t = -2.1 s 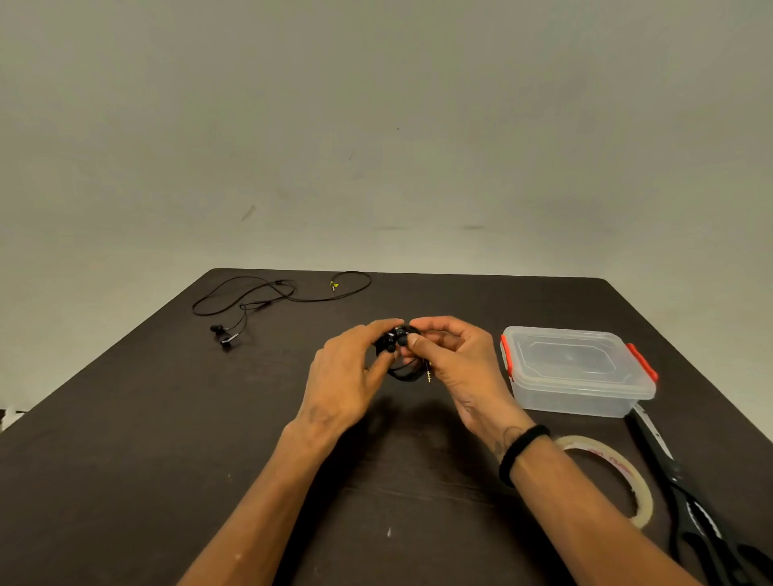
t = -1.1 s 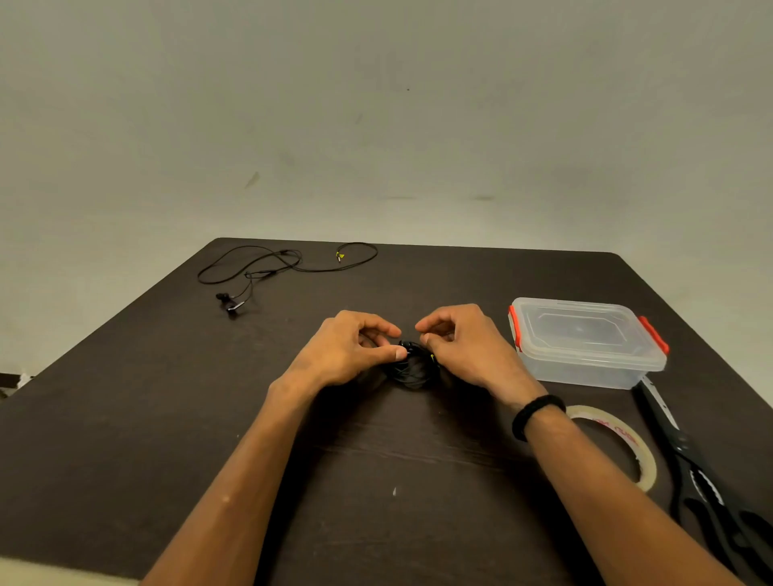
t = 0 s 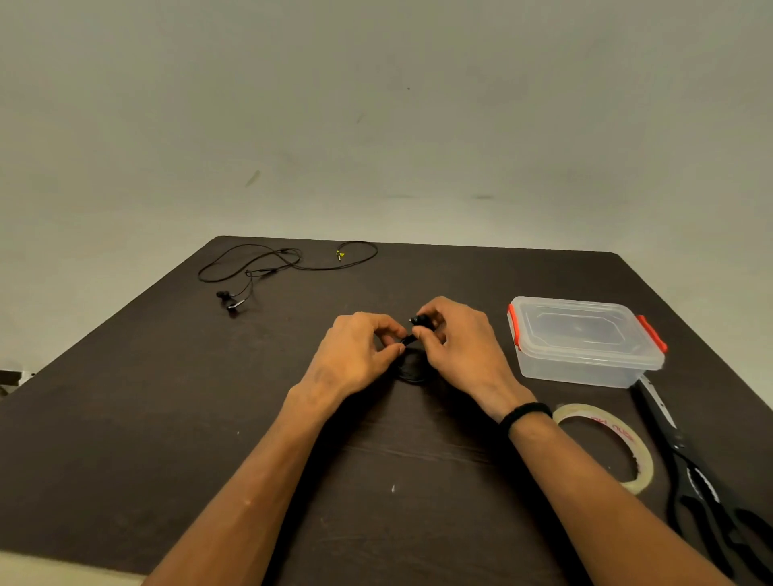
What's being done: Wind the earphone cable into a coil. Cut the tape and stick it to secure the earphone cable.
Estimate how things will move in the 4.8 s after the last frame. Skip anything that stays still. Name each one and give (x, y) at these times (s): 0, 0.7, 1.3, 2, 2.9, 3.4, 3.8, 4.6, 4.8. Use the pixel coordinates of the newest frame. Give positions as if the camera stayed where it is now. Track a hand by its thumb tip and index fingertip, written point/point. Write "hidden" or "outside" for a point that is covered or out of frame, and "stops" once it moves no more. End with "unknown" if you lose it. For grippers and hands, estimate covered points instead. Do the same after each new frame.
black wired earphones: (412, 360) (411, 361) (412, 360) (410, 365) (409, 361) (413, 364) (415, 366) (456, 436) (456, 436)
left hand: (401, 344)/(406, 333) (400, 344)/(399, 320) (376, 325)/(391, 308) (391, 347)/(395, 338) (392, 335)/(402, 333) (381, 288)/(389, 302) (374, 284)/(387, 300) (497, 375)/(482, 392) (570, 427)/(560, 413)
right hand: (416, 328)/(419, 318) (411, 342)/(416, 329) (426, 325)/(421, 318) (412, 353)/(403, 339) (422, 348)/(408, 331) (433, 310)/(421, 310) (469, 293)/(449, 288) (604, 322)/(586, 310) (674, 392)/(673, 388)

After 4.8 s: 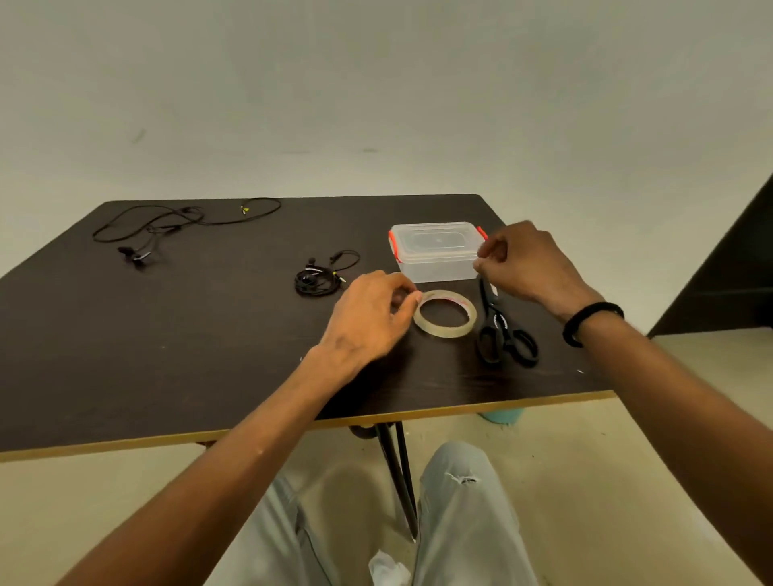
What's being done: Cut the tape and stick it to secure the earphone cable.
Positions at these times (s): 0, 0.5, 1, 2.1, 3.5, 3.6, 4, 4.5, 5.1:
roll of clear tape: (444, 313) (456, 319) (454, 317) (452, 308) (443, 306) (442, 306) (468, 309) (466, 305) (473, 305)
black scissors: (496, 319) (496, 319) (496, 319) (496, 319) (548, 325) (539, 308) (433, 275) (436, 282) (500, 298)
left hand: (418, 293)/(415, 289) (418, 306)/(432, 299) (423, 313)/(424, 307) (421, 310)/(420, 310) (415, 315)/(417, 310) (415, 315)/(416, 311) (455, 323)/(444, 321) (427, 323)/(432, 321) (425, 319)/(429, 317)
right hand: (480, 261)/(482, 261) (445, 338)/(463, 313) (442, 334)/(435, 317) (458, 328)/(447, 314) (584, 359)/(578, 333) (564, 349)/(567, 312) (458, 313)/(464, 276) (452, 318)/(466, 284) (552, 307)/(532, 269)

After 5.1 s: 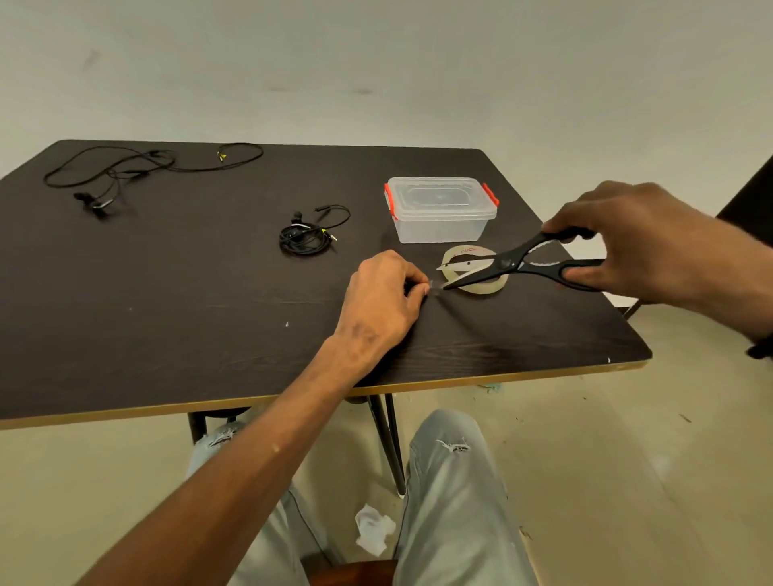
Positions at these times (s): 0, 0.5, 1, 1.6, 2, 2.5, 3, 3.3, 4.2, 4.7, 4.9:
black scissors: (512, 262) (502, 269) (500, 283) (507, 305) (509, 308) (481, 292) stops
small piece of clear tape: (435, 288) (434, 285) (432, 282) (413, 250) (394, 239) (376, 241) (339, 215) (343, 198) (326, 190) (303, 178) (300, 181)
left hand: (424, 283)/(428, 281) (423, 282)/(427, 278) (424, 281)/(426, 278) (398, 258)/(413, 249) (389, 259)/(398, 244) (371, 257)/(384, 245) (307, 226)/(299, 209) (274, 198)/(277, 196) (288, 201)/(280, 202) (282, 216)/(280, 233) (283, 215)/(280, 236)
right hand: (565, 274)/(546, 231) (546, 276)/(535, 238) (546, 285)/(542, 254) (546, 326)/(540, 303) (548, 334)/(531, 309) (374, 243)/(377, 236) (345, 214)/(344, 219) (332, 205)/(343, 198) (305, 231)/(331, 186) (307, 240)/(307, 176) (309, 235)/(303, 179)

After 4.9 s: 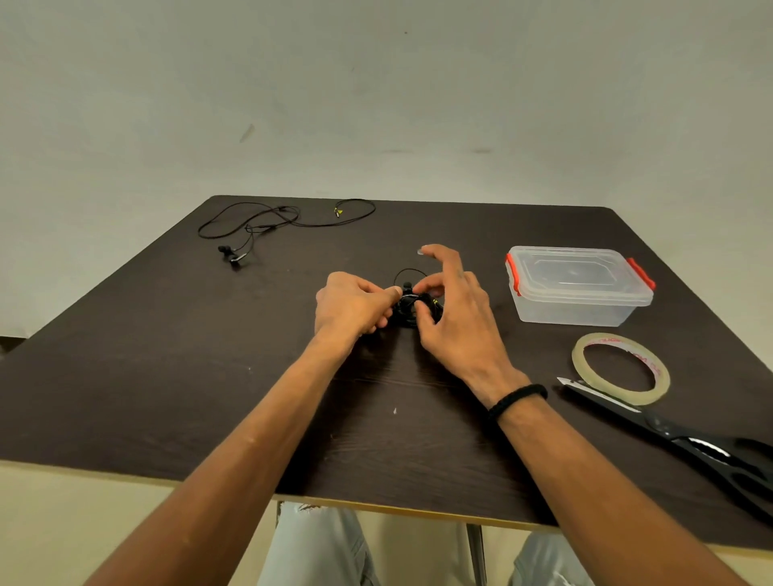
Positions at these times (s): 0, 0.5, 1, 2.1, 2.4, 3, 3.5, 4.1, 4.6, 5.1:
black wired earphones: (411, 306) (407, 307) (409, 307) (409, 309) (416, 307) (426, 312) (420, 299) (419, 268) (415, 241) (429, 199)
small piece of clear tape: (420, 253) (432, 259) (435, 263) (435, 278) (435, 282) (451, 286) (453, 265) (462, 228) (466, 223) (469, 223)
left hand: (396, 283)/(392, 305) (395, 285)/(390, 305) (394, 295)/(381, 282) (400, 306)/(407, 288) (417, 325)/(410, 306) (414, 322)/(408, 307) (412, 287)/(399, 288) (429, 238)/(429, 259) (411, 196)/(410, 204) (429, 141)/(443, 166)
right hand: (422, 307)/(424, 251) (414, 298)/(434, 256) (427, 302)/(436, 264) (424, 324)/(410, 287) (431, 318)/(438, 281) (435, 318)/(453, 284) (416, 315)/(457, 264) (425, 242)/(460, 224) (426, 228)/(463, 216) (468, 197)/(476, 212)

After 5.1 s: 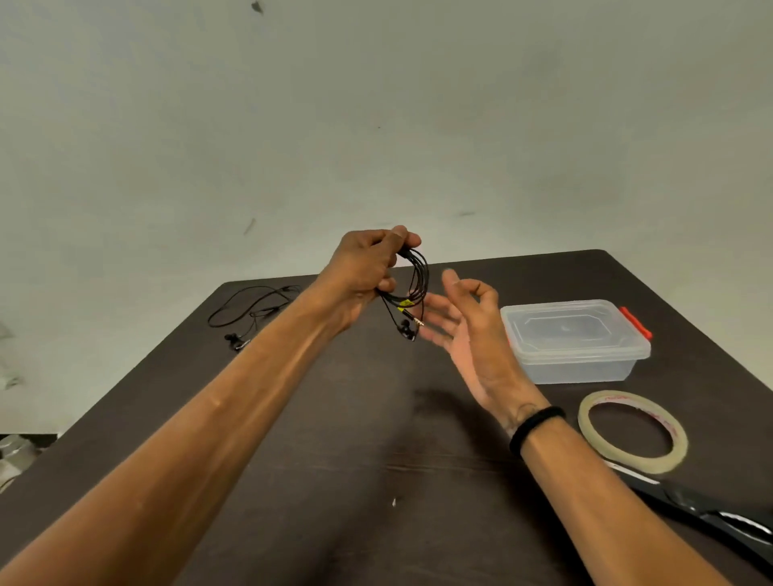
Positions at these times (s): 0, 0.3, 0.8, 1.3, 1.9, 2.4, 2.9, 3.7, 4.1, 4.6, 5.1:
black wired earphones: (405, 280) (412, 261) (407, 281) (412, 325) (407, 342) (389, 337) (391, 314) (400, 337) (407, 366) (399, 364) (393, 354)
small piece of clear tape: (449, 296) (449, 298) (485, 296) (469, 276) (448, 294) (434, 307) (438, 297) (452, 317) (452, 326) (431, 320) (411, 312)
left hand: (400, 227)/(416, 246) (404, 205)/(421, 224) (399, 223)/(415, 244) (406, 272)/(422, 280) (398, 289)/(416, 308) (374, 296)/(390, 304) (358, 274)/(382, 283) (381, 300)/(390, 318) (424, 325)/(407, 361) (395, 318)/(392, 356) (387, 315)/(376, 349)
right hand: (440, 276)/(454, 284) (414, 334)/(447, 293) (448, 320)/(484, 289) (432, 301)/(468, 273) (426, 306)/(449, 288) (384, 321)/(435, 300) (389, 318)/(435, 293) (409, 334)/(444, 311) (409, 360)/(441, 322) (404, 355)/(428, 319) (404, 333)/(414, 313)

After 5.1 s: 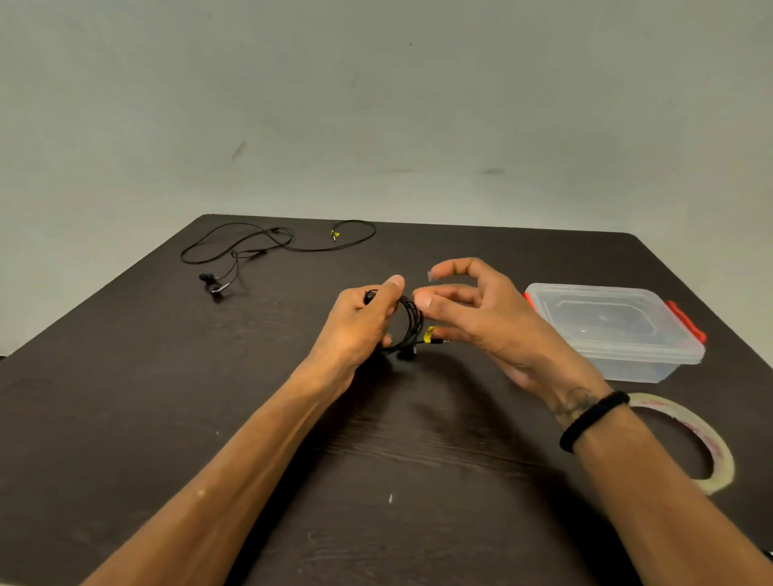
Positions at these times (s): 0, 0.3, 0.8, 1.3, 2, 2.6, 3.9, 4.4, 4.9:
black wired earphones: (402, 324) (398, 319) (404, 322) (405, 323) (399, 325) (405, 307) (417, 338) (415, 332) (417, 323)
small piece of clear tape: (430, 277) (429, 285) (419, 304) (412, 297) (404, 313) hidden hidden hidden hidden
left hand: (399, 277)/(384, 315) (393, 268)/(376, 311) (401, 271)/(389, 317) (395, 274)/(391, 310) (391, 283)/(385, 312) (394, 265)/(384, 305) (415, 292)/(403, 323) (413, 290)/(401, 323) (411, 284)/(396, 315)
right hand: (419, 302)/(432, 279) (437, 289)/(432, 285) (418, 310)/(424, 307) (421, 297)/(413, 291) (409, 318)/(407, 311) (425, 299)/(423, 292) (431, 309)/(429, 311) (421, 306)/(421, 301) (418, 300)/(446, 277)

